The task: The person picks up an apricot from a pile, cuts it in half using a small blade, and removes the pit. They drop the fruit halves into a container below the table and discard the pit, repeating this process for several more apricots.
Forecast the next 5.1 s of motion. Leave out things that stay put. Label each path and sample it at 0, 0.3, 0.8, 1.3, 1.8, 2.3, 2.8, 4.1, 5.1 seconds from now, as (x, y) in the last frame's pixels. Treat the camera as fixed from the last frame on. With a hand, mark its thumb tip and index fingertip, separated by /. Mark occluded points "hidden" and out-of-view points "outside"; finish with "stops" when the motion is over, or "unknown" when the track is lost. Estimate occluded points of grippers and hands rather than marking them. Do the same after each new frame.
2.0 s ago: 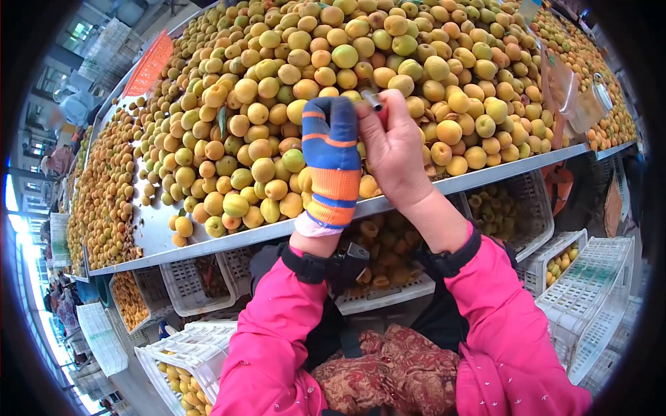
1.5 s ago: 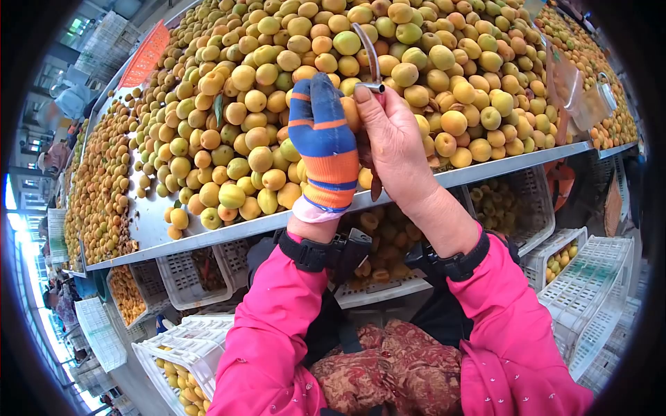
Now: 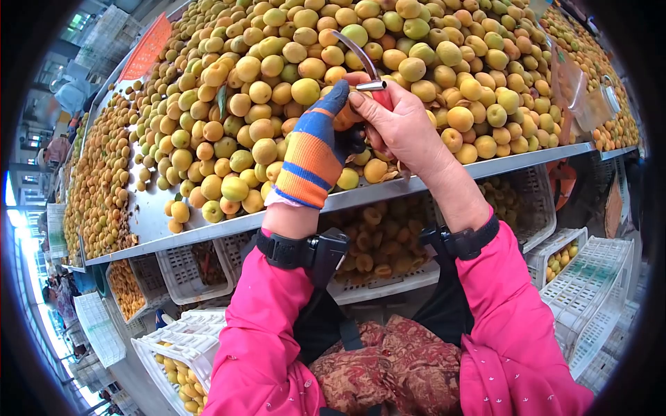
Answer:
curved knife with red handle: (379, 89) (374, 99) (368, 101) (397, 74) (414, 70) (398, 81) (366, 86) (383, 93) (571, 379)
orange apricot: (347, 112) (353, 107) (351, 121) (342, 102) (382, 241) hidden hidden hidden hidden
yellow-orange apricot: hidden hidden hidden hidden hidden (212, 75) (252, 55) (299, 84) (564, 346)
left hand: (338, 91)/(358, 91) (333, 93)/(343, 87) (351, 102)/(351, 92) (323, 93)/(343, 90) (392, 243)/(385, 222) (217, 84)/(197, 74) (233, 63)/(242, 38) (322, 113)/(291, 52) (548, 367)/(578, 327)
right hand: (352, 97)/(351, 96) (347, 115)/(355, 93) (358, 111)/(372, 107) (376, 80)/(386, 87) (384, 73)/(386, 80) (374, 88)/(379, 86) (356, 94)/(360, 111) (352, 109)/(370, 99) (571, 380)/(560, 376)

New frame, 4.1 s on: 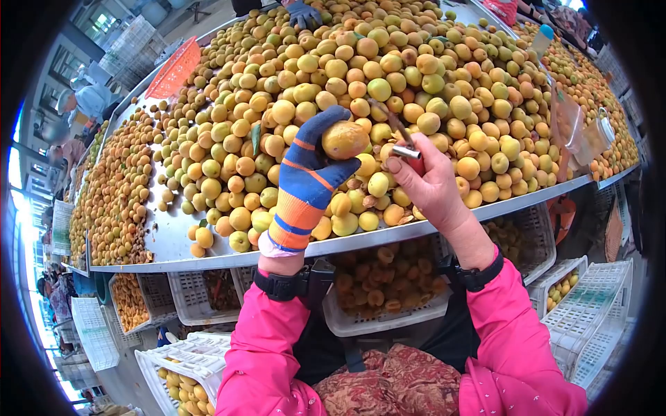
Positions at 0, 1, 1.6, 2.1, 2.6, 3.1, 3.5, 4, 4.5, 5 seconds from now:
curved knife with red handle: (410, 153) (571, 389) outside (533, 390) (397, 396) (364, 392) outside outside (389, 411) (348, 409)
yellow-orange apricot: (343, 140) (561, 358) outside outside (160, 415) outside outside outside outside (298, 410)
left hand: (360, 167)/(339, 111) (547, 378)/(573, 340) outside outside outside/(170, 397) outside/(208, 412) outside outside outside outside/(302, 390)
right hand: (386, 165)/(398, 156) (571, 391)/(561, 388) outside (526, 400)/(523, 398) (386, 408)/(384, 382) (362, 410)/(356, 371) outside outside outside/(373, 400) outside/(340, 399)

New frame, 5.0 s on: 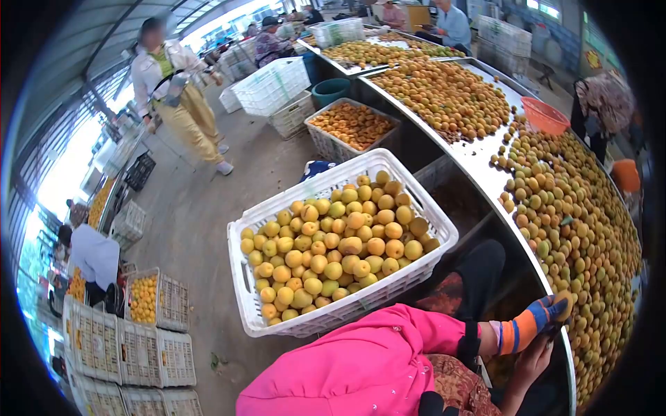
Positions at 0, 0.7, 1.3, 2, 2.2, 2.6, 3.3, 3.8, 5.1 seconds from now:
curved knife with red handle: (552, 333) (558, 329) (545, 345) (553, 351) (553, 346) (554, 343) (582, 343) (582, 336) (591, 350)
yellow-orange apricot: (563, 305) (568, 299) (549, 306) (569, 320) (567, 327) (564, 327) (571, 334) (573, 333) (584, 309)
left hand: (564, 301)/(569, 300) (557, 296)/(567, 282) (559, 266)/(558, 300) (573, 318)/(578, 310) (569, 319)/(573, 322) (567, 315)/(569, 333) (571, 336)/(579, 318) (583, 317)/(579, 323) (591, 274)/(593, 293)
right hand: (543, 338)/(537, 332) (555, 329)/(563, 316) (541, 344)/(537, 351) (549, 347)/(544, 353) (549, 343)/(544, 346) (549, 340)/(546, 344) (579, 339)/(575, 336) (579, 330)/(573, 326) (598, 347)/(593, 335)

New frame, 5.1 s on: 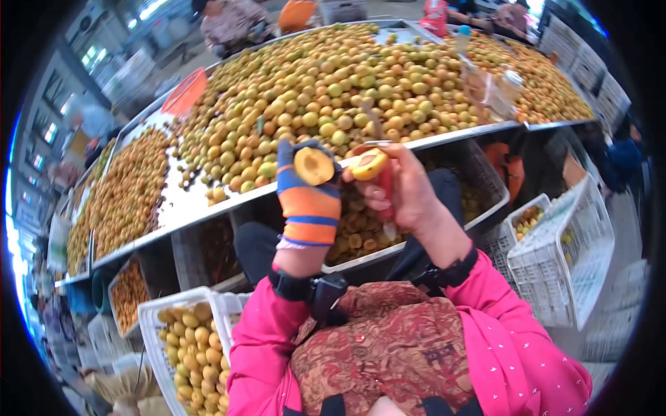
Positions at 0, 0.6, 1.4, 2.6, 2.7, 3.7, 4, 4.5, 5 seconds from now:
curved knife with red handle: (382, 154) (391, 170) (408, 146) (401, 156) (392, 156) (408, 197) (406, 192) (406, 81) (399, 89)
yellow-orange apricot: (314, 166) (372, 186) (372, 209) (372, 221) (369, 221) (349, 222) hidden hidden hidden
left hand: (278, 144)/(306, 141) (335, 181)/(352, 174) (350, 184)/(376, 192) (379, 207)/(388, 209) (382, 207)/(390, 210) (342, 211)/(349, 213) (322, 207)/(331, 212) (290, 204)/(302, 203) (304, 131)/(306, 131)
right hand: (384, 140)/(360, 151) (381, 172)/(372, 171) (398, 132)/(391, 157) (387, 151)/(387, 182) (381, 150)/(381, 184) (398, 199)/(400, 200) (392, 198)/(396, 196) (397, 92)/(404, 88) (387, 86)/(389, 90)

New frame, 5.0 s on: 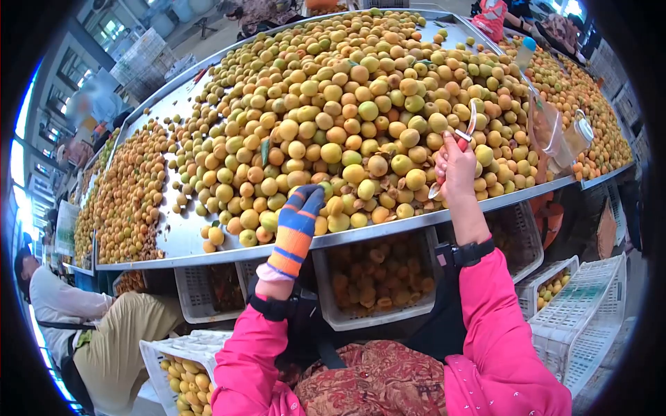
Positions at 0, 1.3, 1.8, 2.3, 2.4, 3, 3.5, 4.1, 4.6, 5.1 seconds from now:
curved knife with red handle: (463, 140) (384, 155) (365, 166) (363, 170) (366, 169) (352, 183) (356, 178) (356, 181) (353, 179) (381, 163)
yellow apricot: hidden (331, 148) (320, 147) (328, 146) (330, 148) (321, 151) (335, 159) (313, 164) (332, 156) (333, 153)
left hand: (318, 193)/(322, 188) (332, 151)/(327, 135) (320, 154)/(319, 136) (332, 149)/(328, 135) (337, 154)/(326, 136) (304, 152)/(335, 147) (312, 151)/(340, 145) (305, 148)/(323, 147) (322, 154)/(338, 148) (319, 151)/(343, 148)
right hand: (447, 132)/(448, 138) (378, 159)/(375, 160) (356, 170)/(364, 175) (352, 174)/(355, 173) (355, 174)/(359, 173) (345, 185)/(352, 185) (342, 181)/(351, 158) (343, 186)/(354, 186) (345, 185)/(352, 180) (364, 169)/(368, 174)

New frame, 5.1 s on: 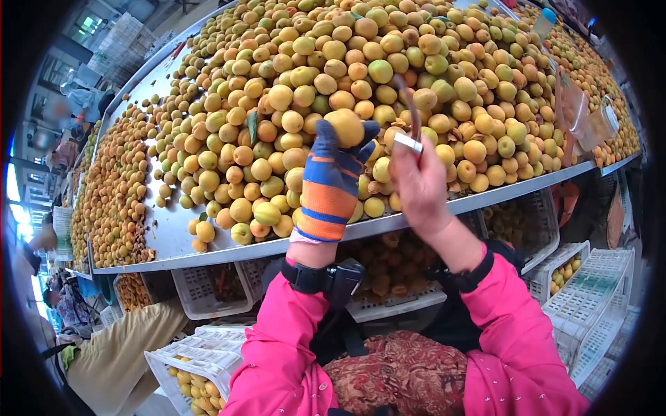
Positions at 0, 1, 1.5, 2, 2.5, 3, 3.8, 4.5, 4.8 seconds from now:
curved knife with red handle: (412, 142) (401, 147) (400, 155) (412, 132) (415, 153) (484, 114) (461, 108) (375, 147) (417, 118)
yellow apricot: (343, 128) (337, 144) (334, 152) (365, 148) (328, 145) (398, 162) (408, 173) (367, 159) (348, 153)
left hand: (325, 127)/(357, 121) (393, 139)/(390, 143) (302, 134)/(329, 132) (380, 144)/(371, 133) (322, 128)/(333, 123) (384, 139)/(404, 142) (426, 184)/(423, 159) (351, 127)/(362, 122) (345, 137)/(352, 124)
right hand: (390, 152)/(392, 157) (401, 136)/(386, 160) (398, 132)/(380, 152) (394, 144)/(394, 132) (412, 164)/(390, 167) (481, 93)/(465, 116) (441, 96)/(435, 125) (370, 158)/(377, 141) (392, 131)/(397, 125)

